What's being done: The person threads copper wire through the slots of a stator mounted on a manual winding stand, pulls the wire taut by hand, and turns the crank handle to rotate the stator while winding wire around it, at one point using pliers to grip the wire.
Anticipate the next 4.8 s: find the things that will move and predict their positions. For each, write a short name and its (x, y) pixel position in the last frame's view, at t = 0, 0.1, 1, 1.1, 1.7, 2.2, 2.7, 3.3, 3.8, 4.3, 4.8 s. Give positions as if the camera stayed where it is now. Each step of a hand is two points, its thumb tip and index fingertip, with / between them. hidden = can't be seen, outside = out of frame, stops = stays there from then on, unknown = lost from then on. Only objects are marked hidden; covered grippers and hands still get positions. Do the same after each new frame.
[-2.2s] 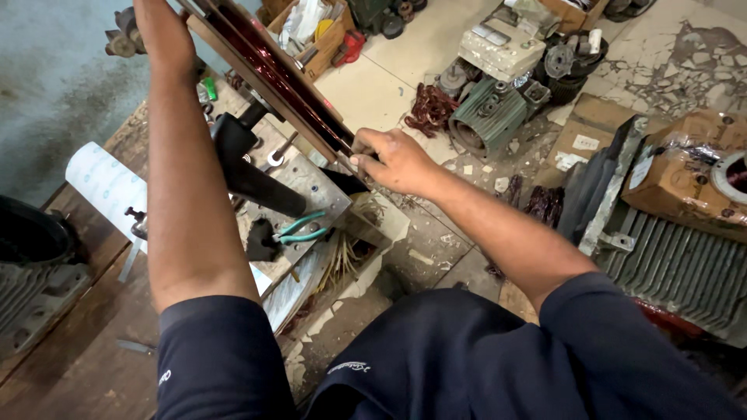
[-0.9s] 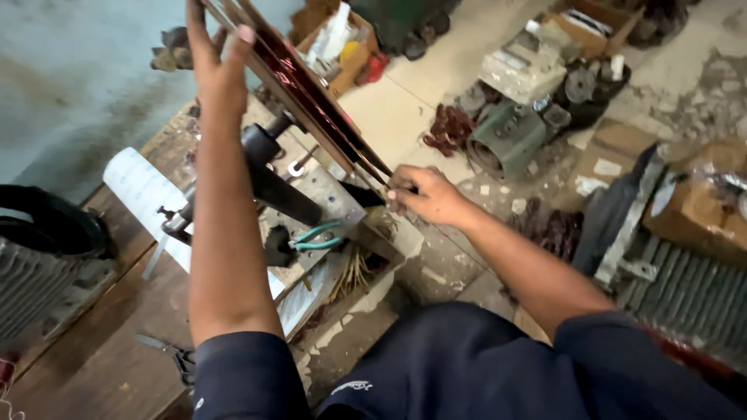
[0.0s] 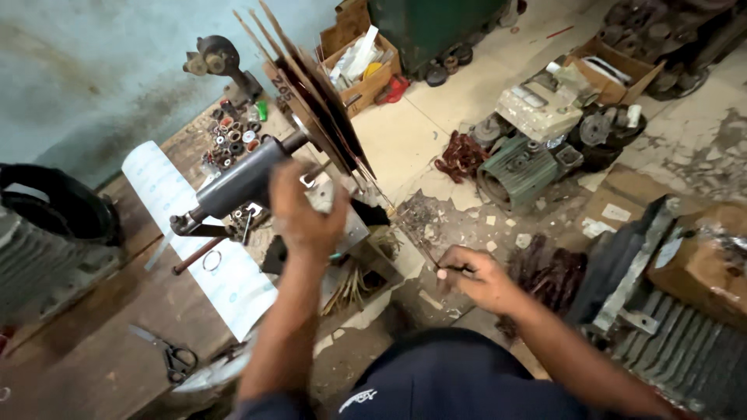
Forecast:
brown slotted wooden coil former: (313, 105) (313, 105) (313, 105) (313, 105) (313, 105) (313, 105) (313, 105) (313, 105) (340, 139) (334, 137) (331, 138)
thin copper wire strand: (423, 250) (418, 249) (382, 206) (385, 210) (397, 208) (404, 198) (412, 216) (395, 210) (326, 70) (288, 24) (309, 63)
left hand: (344, 169)/(317, 153) (356, 185)/(347, 175) (358, 179)/(359, 174) (354, 178)/(360, 177) (363, 176)/(368, 174) (368, 191)/(371, 194) (370, 195)/(366, 191) (312, 133)/(316, 115) (303, 85)/(302, 71) (294, 69)/(294, 65) (291, 68)/(263, 40)
right hand: (442, 274)/(444, 276) (440, 279)/(441, 280) (391, 217)/(396, 212) (396, 219)/(401, 216) (415, 229)/(418, 223) (437, 227)/(436, 229) (431, 237)/(447, 238) (441, 232)/(443, 233) (380, 59)/(374, 50) (312, 13)/(307, 9) (324, 64)/(316, 59)

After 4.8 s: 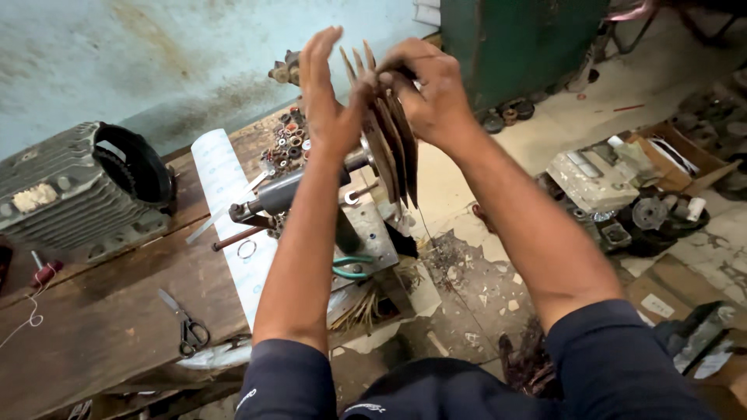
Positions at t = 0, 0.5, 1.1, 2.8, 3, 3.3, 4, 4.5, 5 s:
brown slotted wooden coil former: (388, 140) (400, 149) (406, 151) (423, 138) (419, 132) (420, 131) (420, 130) (408, 128) (403, 128)
thin copper wire strand: (379, 72) (400, 22) (409, 31) hidden hidden hidden outside (437, 19) (428, 7)
left hand: (361, 73)/(342, 43) (383, 77)/(381, 67) (397, 69)/(395, 65) (409, 50)/(393, 53) (399, 38)/(387, 39) unknown
right hand: (393, 76)/(387, 70) (398, 30)/(403, 34) (408, 55)/(409, 47) unknown

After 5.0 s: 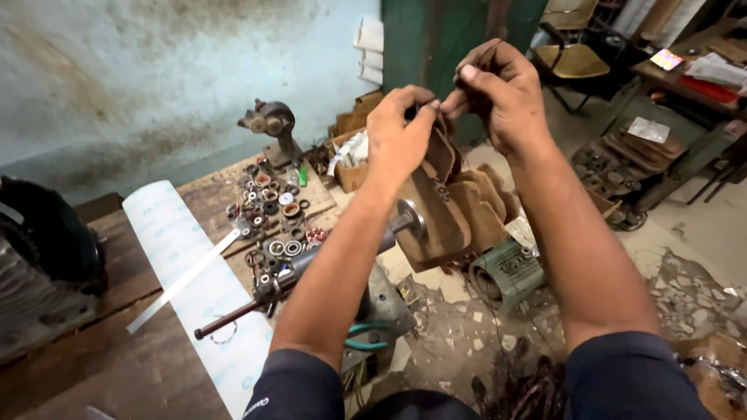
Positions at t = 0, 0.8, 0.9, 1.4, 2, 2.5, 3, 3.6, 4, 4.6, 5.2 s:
brown slotted wooden coil former: (449, 204) (443, 199) (442, 200) (439, 201) (438, 198) (436, 197) (434, 196) (426, 195) stops
thin copper wire strand: (449, 93) (436, 91) (437, 90) (442, 106) (437, 87) (432, 90) (457, 76) (418, 71) (410, 77) (416, 70) (406, 76)
left hand: (432, 106)/(430, 100) (427, 107)/(423, 102) (428, 106)/(424, 100) (426, 106)/(424, 99) (431, 106)/(428, 99) (428, 105)/(426, 99) (424, 100)/(424, 96) (417, 104)/(415, 100) (417, 107)/(414, 103) (416, 104)/(414, 97) (412, 108)/(411, 107)
right hand: (470, 69)/(470, 67) (439, 99)/(447, 93) (440, 98)/(448, 91) (452, 97)/(454, 90) (438, 96)/(442, 86) (434, 82)/(448, 72) (473, 86)/(469, 66) (431, 87)/(416, 82) (424, 91)/(420, 77) (469, 84)/(478, 44) (427, 95)/(406, 87)

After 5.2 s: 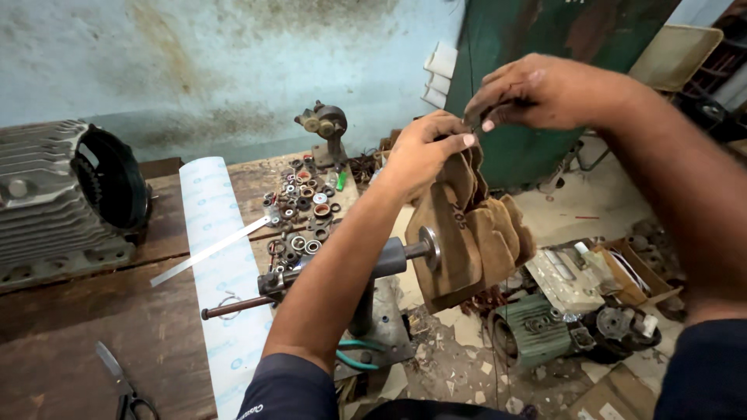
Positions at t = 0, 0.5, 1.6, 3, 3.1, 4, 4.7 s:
thin copper wire strand: (472, 107) (476, 117) (473, 101) (471, 93) (471, 90) (484, 98) (444, 85)
right hand: (488, 130)/(468, 118) (471, 97)/(494, 93) (479, 126)/(470, 113) (480, 107)/(488, 85) (477, 108)/(482, 89) (548, 82)/(572, 57) (473, 99)/(474, 95)

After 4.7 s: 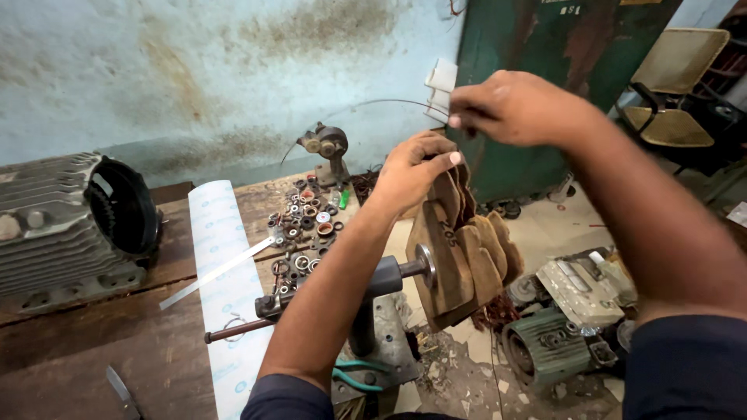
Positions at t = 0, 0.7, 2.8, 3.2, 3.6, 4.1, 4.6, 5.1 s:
brown slotted wooden coil former: (458, 251) (460, 251) (473, 233) (470, 242) stops
thin copper wire strand: (434, 110) (458, 126) hidden hidden hidden (490, 89) stops
teal-handled pliers: (356, 375) (356, 375) hidden outside (671, 155) (573, 51) (565, 54) (559, 51)
left hand: (456, 159)/(455, 155) (458, 156)/(457, 153) (476, 140)/(472, 135) (472, 146)/(470, 139) (474, 148)/(474, 142) (467, 149)/(467, 145) stops
right hand: (463, 122)/(463, 118) (479, 131)/(472, 122) (363, 383)/(359, 368) outside/(556, 392) (649, 177)/(676, 165) (583, 72)/(597, 49) (562, 73)/(595, 58) (555, 67)/(593, 58)

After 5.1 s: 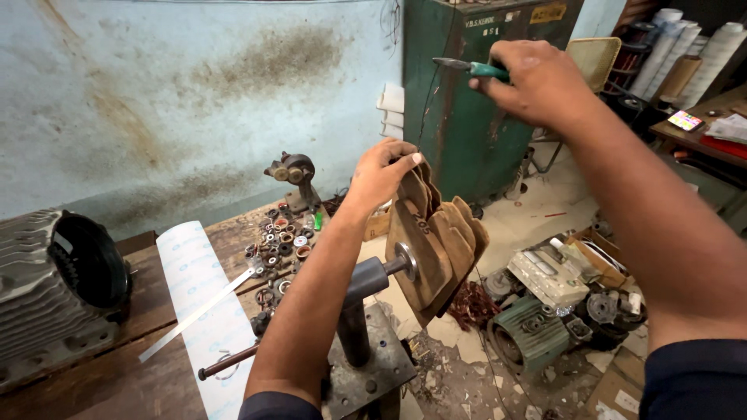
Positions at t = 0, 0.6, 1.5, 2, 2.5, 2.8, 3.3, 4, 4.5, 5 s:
brown slotted wooden coil former: (432, 240) (432, 241) (441, 243) (438, 241) (436, 239) (435, 237) (410, 240) (403, 244) (405, 244) (410, 247)
thin copper wire strand: (425, 105) (426, 110) hidden hidden hidden hidden (439, 281) (445, 265) (459, 245) (455, 311)
teal-handled pliers: (476, 69) (480, 63) (631, 400) (336, 417) hidden hidden hidden hidden hidden hidden
right hand: (474, 82)/(503, 71) (469, 76)/(505, 68) (603, 403)/(580, 371) outside/(341, 419) outside (482, 338)/(489, 321) (447, 289)/(458, 274) (464, 288)/(459, 290) (490, 275)/(482, 271) (476, 333)/(474, 325)

